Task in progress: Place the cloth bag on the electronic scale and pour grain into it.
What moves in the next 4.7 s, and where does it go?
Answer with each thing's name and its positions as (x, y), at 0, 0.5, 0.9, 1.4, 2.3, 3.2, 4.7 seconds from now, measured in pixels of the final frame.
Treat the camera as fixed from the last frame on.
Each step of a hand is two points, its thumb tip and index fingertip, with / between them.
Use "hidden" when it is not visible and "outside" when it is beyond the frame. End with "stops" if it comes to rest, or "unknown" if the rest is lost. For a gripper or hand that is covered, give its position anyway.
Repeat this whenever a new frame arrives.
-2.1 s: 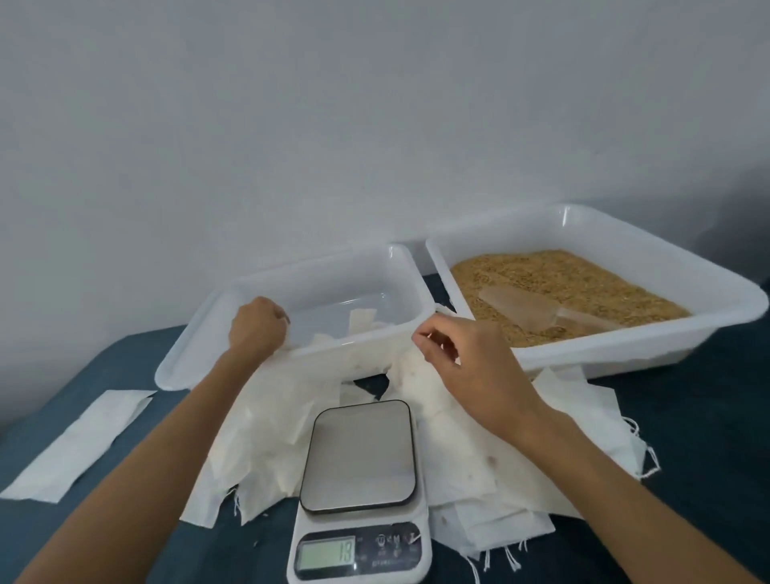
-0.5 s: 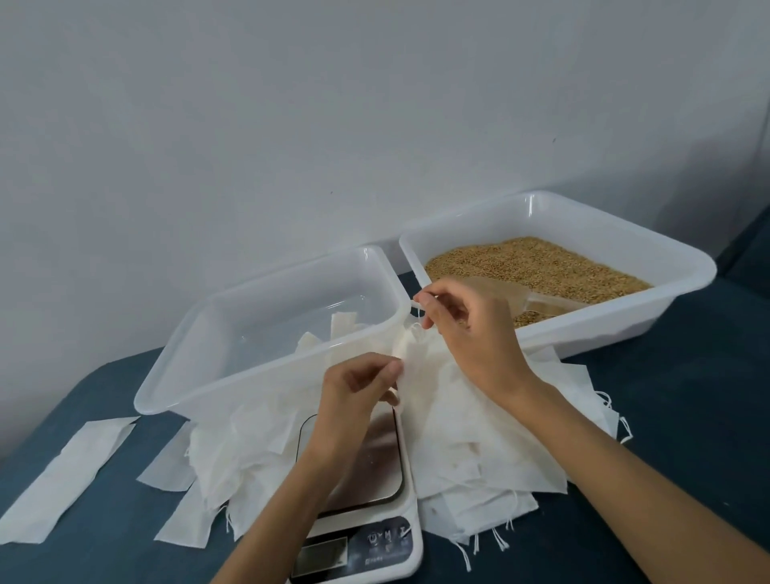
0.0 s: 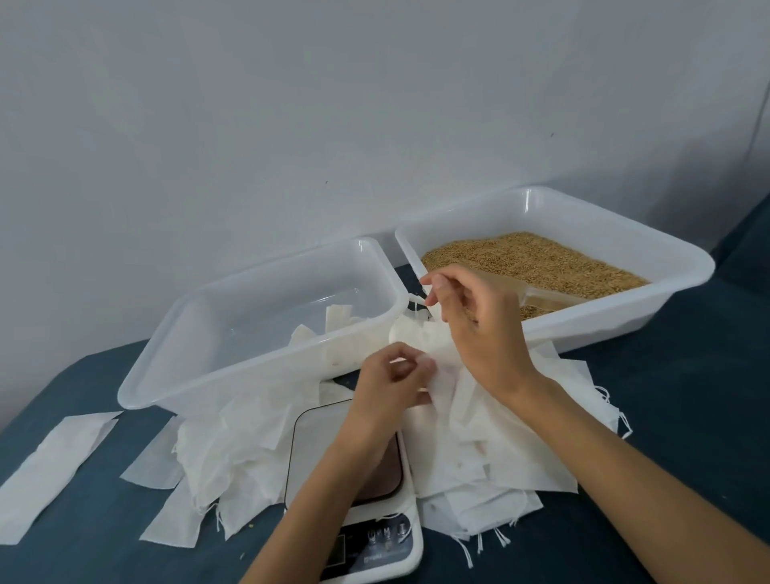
white cloth drawstring bag: (421, 343) (365, 339) (356, 358) (366, 356) (368, 356) (367, 356) (379, 356)
left hand: (431, 364)/(429, 374) (351, 332)/(366, 322) (335, 349)/(340, 347) (345, 359)/(337, 338) (363, 356)/(371, 363) (365, 361)/(373, 368) (388, 388)/(371, 325)
right hand: (440, 276)/(427, 281) (388, 326)/(375, 313) (380, 348)/(376, 332) (382, 347)/(398, 331) (396, 350)/(380, 354) (375, 344)/(376, 359) (379, 343)/(422, 368)

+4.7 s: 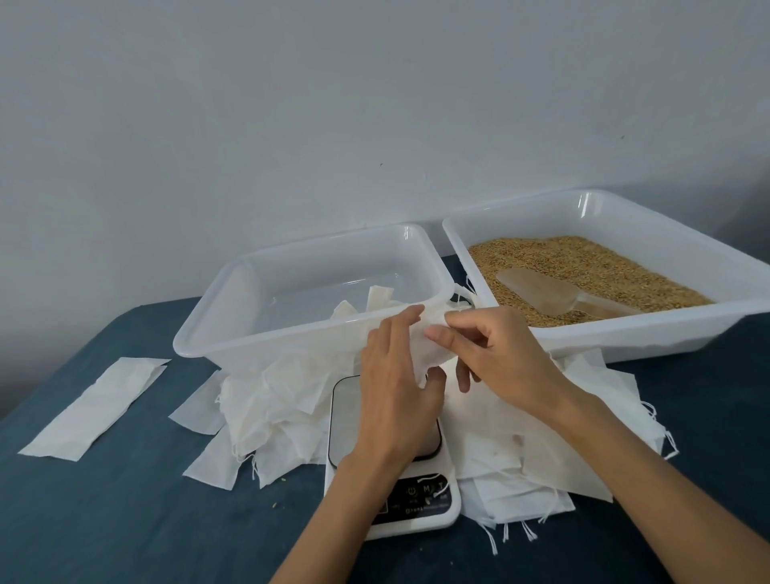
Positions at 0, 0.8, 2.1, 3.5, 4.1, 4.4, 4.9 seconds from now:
clear plastic scoop: (553, 294) (553, 294) (567, 285) (436, 303) (426, 305) stops
white cloth drawstring bag: (426, 338) (385, 355) (362, 376) (370, 370) stops
left hand: (429, 371)/(420, 308) (417, 360)/(408, 340) (406, 371)/(387, 337) (400, 368)/(389, 339) stops
right hand: (428, 325)/(467, 356) (430, 235)/(397, 318) (592, 298)/(585, 283) (473, 296)/(439, 272) (468, 294)/(436, 270) stops

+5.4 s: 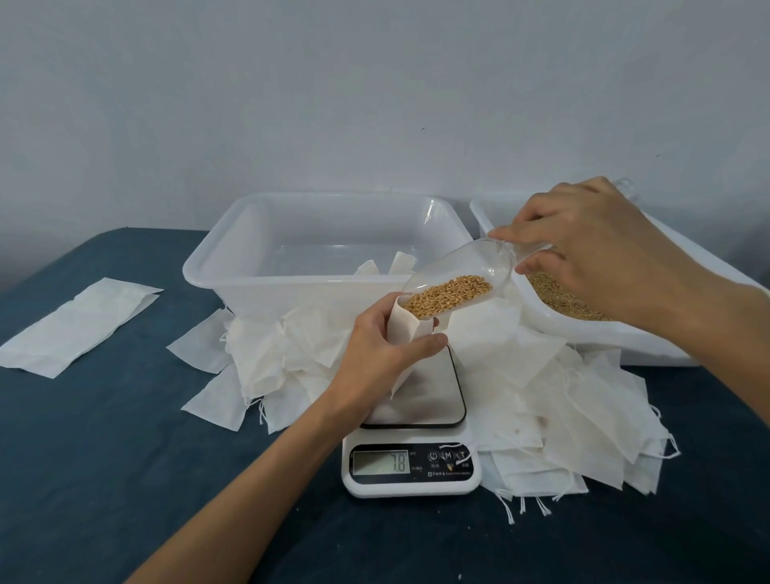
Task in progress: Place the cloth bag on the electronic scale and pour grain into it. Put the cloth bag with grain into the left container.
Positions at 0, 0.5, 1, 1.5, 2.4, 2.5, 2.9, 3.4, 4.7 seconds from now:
clear plastic scoop: (469, 277) (469, 276) (468, 277) (469, 274) (469, 275) (469, 274) (475, 279) (565, 290) (568, 298)
white cloth drawstring bag: (408, 332) (408, 333) (408, 332) (410, 331) (409, 332) (409, 333) (405, 339) (384, 301) (338, 262)
left hand: (442, 340)/(432, 313) (444, 340)/(434, 309) (448, 338)/(434, 310) (447, 338)/(435, 306) (444, 339)/(433, 308) (444, 339)/(433, 308) (438, 335)/(427, 312) (382, 271)/(404, 268) (485, 372)/(474, 347)
right hand: (523, 266)/(495, 240) (523, 262)/(498, 238) (523, 260)/(498, 237) (526, 262)/(500, 235) (525, 259)/(498, 236) (525, 259)/(497, 235) (518, 287)/(504, 261) (601, 299)/(604, 295) (526, 241)/(512, 253)

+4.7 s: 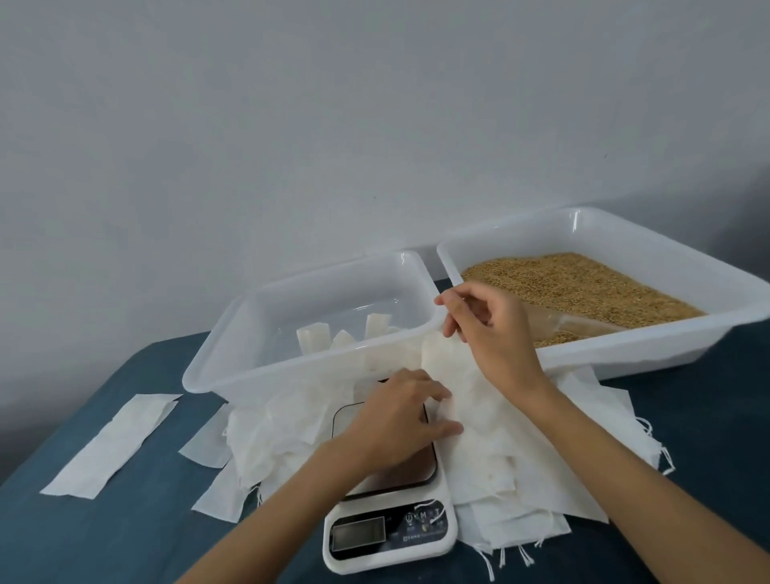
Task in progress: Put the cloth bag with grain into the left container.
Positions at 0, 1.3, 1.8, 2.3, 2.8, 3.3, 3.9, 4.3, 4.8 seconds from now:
white cloth drawstring bag: (448, 367) (407, 360) (407, 354) (422, 346) (417, 354) (405, 364) (401, 340) (402, 342) (408, 347)
left hand: (459, 418)/(449, 394) (386, 369)/(382, 340) (420, 376)/(406, 378) (392, 364)/(399, 371) (403, 364)/(405, 377) (388, 355)/(368, 349) (375, 358)/(365, 356) (375, 366)/(381, 351) (373, 368)/(375, 349)
right hand: (448, 292)/(440, 306) (412, 361)/(412, 330) (414, 363)/(415, 344) (426, 354)/(431, 353) (424, 352)/(420, 354) (416, 341)/(407, 343) (418, 337)/(423, 352) (415, 337)/(426, 361) (416, 339)/(435, 371)

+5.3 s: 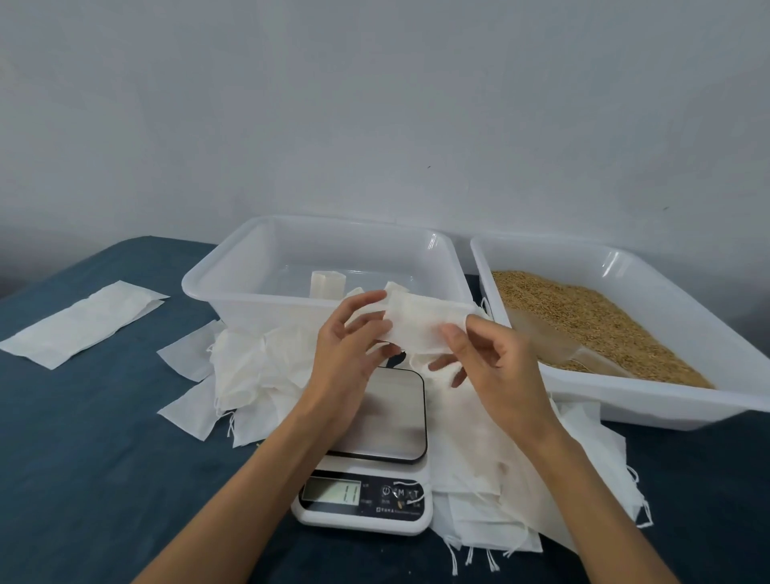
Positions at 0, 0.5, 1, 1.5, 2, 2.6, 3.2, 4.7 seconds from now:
clear plastic scoop: (558, 343) (558, 343) (558, 343) (555, 340) (590, 342) (573, 333) (570, 346) (448, 312)
white cloth drawstring bag: (428, 323) (423, 323) (415, 359) (387, 362) (378, 359) (378, 360) (378, 360) (391, 361)
left hand: (395, 324)/(391, 299) (378, 317)/(374, 296) (424, 381)/(434, 338) (419, 375)/(414, 348) (419, 372)/(407, 356) (412, 373)/(408, 355) (413, 374)/(409, 357) (421, 377)/(416, 339)
right hand: (447, 324)/(443, 347) (457, 318)/(455, 352) (458, 295)/(420, 339) (572, 370)/(584, 354) (642, 337)/(614, 330) (611, 359)/(593, 339) (608, 366)/(590, 348) (507, 308)/(479, 280)

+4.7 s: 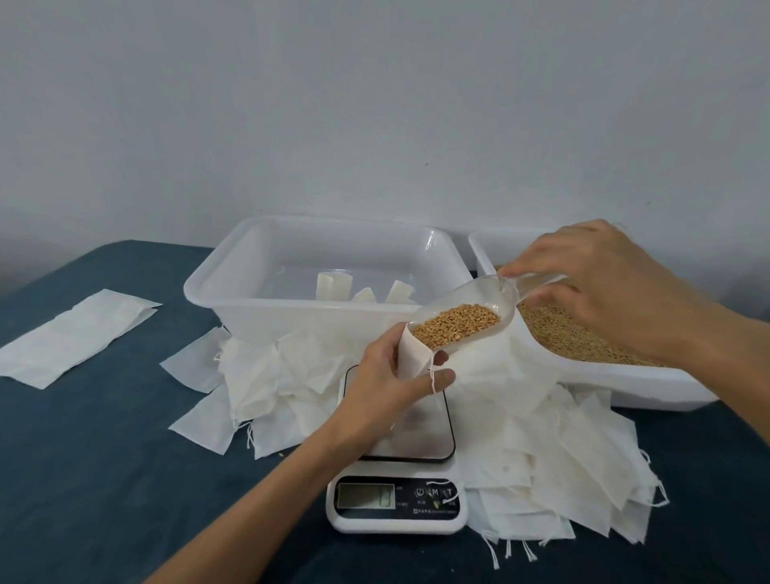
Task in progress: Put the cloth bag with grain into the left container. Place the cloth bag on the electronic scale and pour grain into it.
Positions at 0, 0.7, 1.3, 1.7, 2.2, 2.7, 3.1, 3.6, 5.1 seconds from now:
clear plastic scoop: (475, 311) (476, 313) (474, 314) (474, 311) (470, 310) (515, 287) (560, 330) (626, 338) (626, 338)
white cloth drawstring bag: (414, 361) (416, 369) (414, 370) (412, 376) (410, 379) (404, 380) (381, 308) (281, 275) (367, 292)
left hand: (446, 376)/(437, 338) (449, 376)/(440, 346) (448, 375)/(439, 344) (449, 375)/(439, 343) (441, 372)/(435, 343) (420, 345)/(432, 352) (366, 270)/(385, 279) (283, 262)/(288, 276) (521, 407)/(518, 380)
right hand: (529, 304)/(502, 278) (538, 304)/(511, 278) (542, 301)/(514, 277) (542, 296)/(512, 275) (537, 282)/(509, 272) (554, 306)/(550, 279) (585, 348)/(590, 332) (446, 337)/(438, 339) (566, 287)/(530, 290)

